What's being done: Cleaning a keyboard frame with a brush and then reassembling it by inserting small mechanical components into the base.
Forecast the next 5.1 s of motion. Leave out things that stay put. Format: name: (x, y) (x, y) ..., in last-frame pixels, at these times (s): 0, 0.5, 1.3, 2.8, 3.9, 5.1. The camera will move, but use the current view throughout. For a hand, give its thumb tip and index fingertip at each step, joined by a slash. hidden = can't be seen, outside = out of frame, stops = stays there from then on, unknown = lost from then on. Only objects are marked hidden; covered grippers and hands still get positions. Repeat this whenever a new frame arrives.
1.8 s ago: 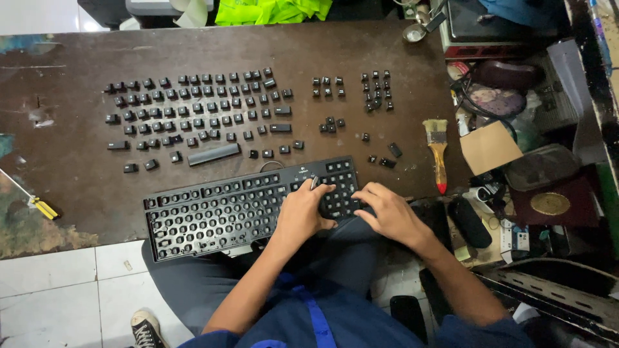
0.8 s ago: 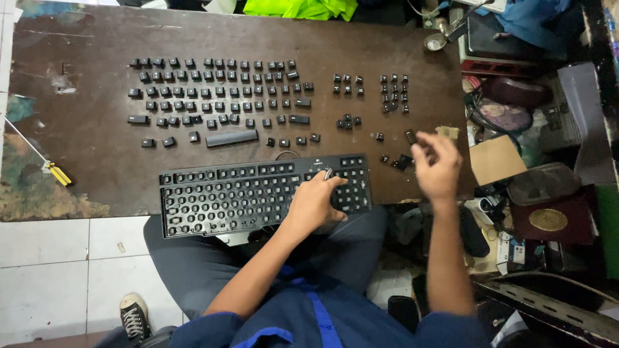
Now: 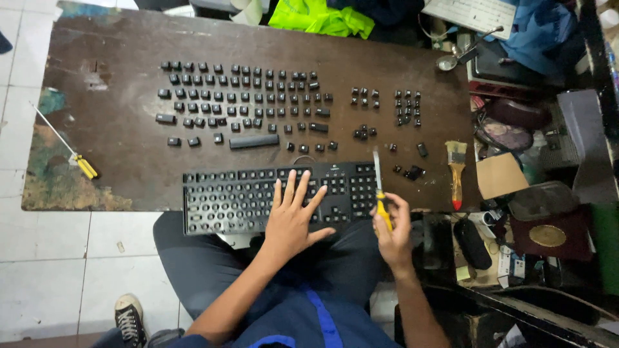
yellow and black screwdriver: (380, 196) (323, 75) (291, 53) stops
paintbrush with red-tipped handle: (457, 172) (457, 172) (457, 172) (389, 189) (377, 213) (374, 181)
left hand: (332, 232)/(326, 187) (311, 231)/(324, 189) (312, 227)/(322, 184) (351, 228)/(345, 182) (350, 230)/(344, 183) (338, 222)/(339, 182)
right hand: (378, 215)/(386, 195) (338, 86)/(334, 70) (308, 46)/(305, 26) (397, 205)/(398, 200) (395, 219)/(396, 213) (369, 175)/(374, 181)

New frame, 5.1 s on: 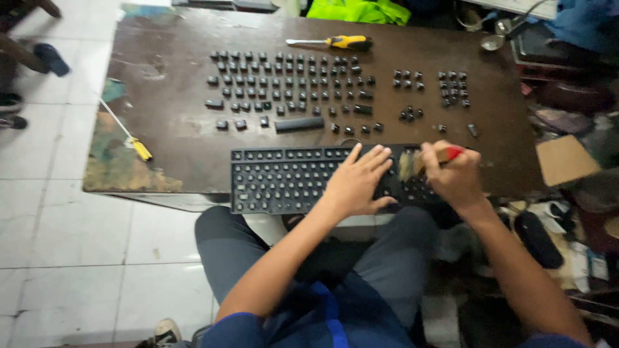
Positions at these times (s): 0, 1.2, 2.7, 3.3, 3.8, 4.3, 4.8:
paintbrush with red-tipped handle: (430, 159) (454, 149) (433, 148) (406, 152) (408, 159) (418, 151) (408, 158)
left hand: (392, 204)/(391, 162) (395, 204)/(392, 162) (384, 175)/(391, 135) (376, 174)/(381, 129) (385, 220)/(387, 136) stops
right hand: (423, 153)/(429, 159) (445, 144)/(446, 155) (424, 137)/(424, 154) (394, 142)/(397, 157) (391, 157)/(395, 174) (404, 144)/(401, 163) (393, 153)/(395, 172)

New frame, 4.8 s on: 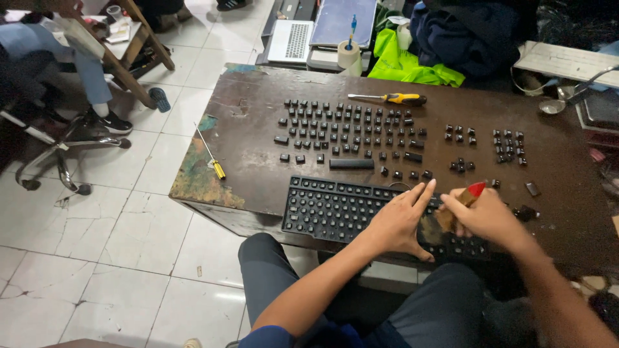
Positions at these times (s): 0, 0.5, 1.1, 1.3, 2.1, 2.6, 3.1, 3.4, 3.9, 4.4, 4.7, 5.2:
paintbrush with red-tipped handle: (458, 205) (457, 208) (458, 208) (456, 209) (453, 211) (474, 219) (505, 208) (486, 209) (490, 220) (495, 192) (501, 184) (507, 228)
left hand: (431, 265)/(433, 181) (432, 264)/(434, 182) (431, 261)/(434, 181) (432, 264)/(434, 182) (431, 262)/(434, 181) (428, 262)/(436, 182) (431, 263)/(440, 211) stops
right hand: (443, 198)/(444, 217) (447, 194)/(450, 215) (445, 197)/(453, 217) (446, 197)/(446, 215) (444, 201)/(453, 221) (454, 211)/(465, 234) (496, 194)/(503, 218) (471, 197)/(487, 218) (487, 218)/(498, 233) (485, 179)/(488, 197) (497, 171)/(505, 189) (496, 219)/(513, 241)

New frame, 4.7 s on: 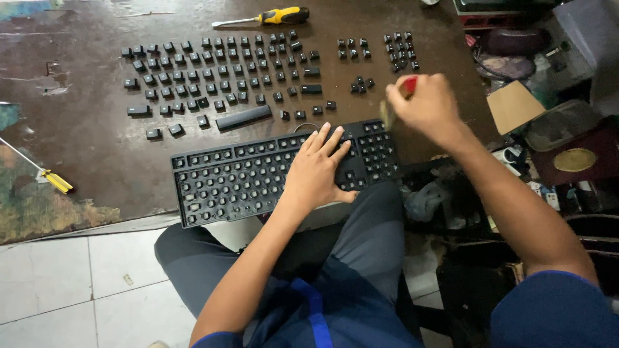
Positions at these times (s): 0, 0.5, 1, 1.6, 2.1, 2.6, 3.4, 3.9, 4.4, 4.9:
paintbrush with red-tipped handle: (398, 100) (410, 146) (401, 122) (380, 156) (379, 139) (396, 122) (395, 160) (372, 156) (365, 182) (363, 150)
left hand: (353, 197)/(349, 144) (353, 199)/(349, 145) (353, 199)/(348, 145) (352, 199)/(349, 145) (352, 199)/(348, 145) (352, 198)/(348, 144) (352, 197)/(348, 144) (350, 199)/(348, 128) (337, 204)/(343, 128) (337, 206)/(340, 123)
right hand: (392, 86)/(402, 104) (399, 140)/(417, 157) (389, 111)/(401, 132) (373, 149)/(381, 166) (369, 124)/(379, 151) (387, 108)/(393, 130) (379, 159)/(389, 177) (360, 142)/(369, 165) (354, 171)/(360, 189) (348, 138)/(355, 157)

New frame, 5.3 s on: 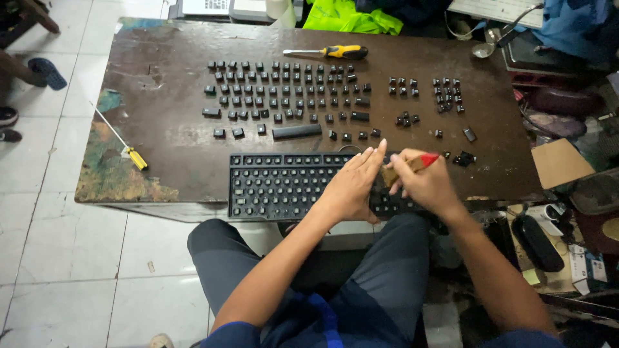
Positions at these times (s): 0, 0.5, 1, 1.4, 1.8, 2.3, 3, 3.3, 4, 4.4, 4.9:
paintbrush with red-tipped handle: (406, 168) (445, 178) (447, 163) (427, 160) (434, 171) (417, 196) (436, 212) (458, 188) (542, 139) (505, 142) (504, 140)
left hand: (373, 227)/(385, 143) (390, 216)/(387, 168) (391, 216)/(387, 168) (390, 216)/(387, 168) (389, 214)/(386, 167) (389, 215)/(386, 168) (390, 213)/(386, 167) (391, 214)/(387, 168) (395, 215)/(391, 157) (395, 214)/(391, 159) (388, 198)/(391, 156)
right hand: (391, 158)/(391, 175) (436, 162)/(445, 183) (442, 150)/(453, 172) (430, 141)/(433, 164) (425, 161)/(430, 179) (409, 188)/(410, 203) (430, 202)/(427, 204) (449, 183)/(444, 194) (536, 141)/(538, 132) (525, 163)/(508, 137) (517, 154)/(523, 138)

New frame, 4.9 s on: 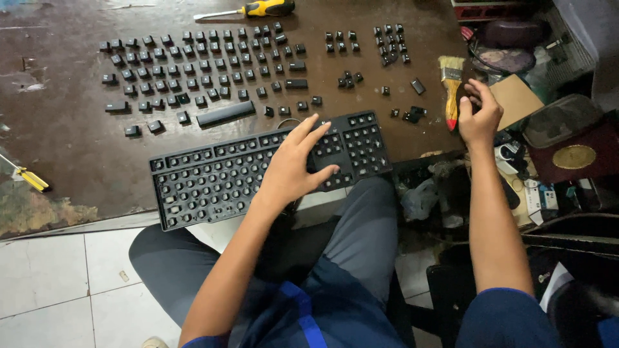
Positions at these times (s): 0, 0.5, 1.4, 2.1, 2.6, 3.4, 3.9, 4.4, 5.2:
black keyboard frame: (271, 169) (273, 168) (272, 167) (271, 164) (264, 157) (259, 159) (261, 160) (269, 160) (267, 162)
small black keycap: (329, 36) (329, 36) (329, 36) (329, 36) (333, 37) (316, 138) (317, 143) hidden hidden
small black keycap: (339, 36) (339, 36) (339, 36) (339, 36) (339, 36) (339, 36) (339, 36) (339, 36) (340, 64)
left hand: (333, 170)/(329, 124) (345, 233)/(352, 206) (339, 167)/(328, 132) (332, 156)/(320, 123) (317, 150)/(316, 111) (291, 134)/(283, 95) (297, 138)/(297, 102) (318, 153)/(321, 138) (316, 152)/(318, 129)
right hand: (465, 98)/(469, 80) (463, 98)/(466, 80) (460, 98)/(464, 82) (343, 41)/(340, 20) (337, 39)/(330, 30) (323, 147)/(316, 142) (326, 150)/(319, 147) (350, 31)/(345, 15) (342, 69)/(337, 56)

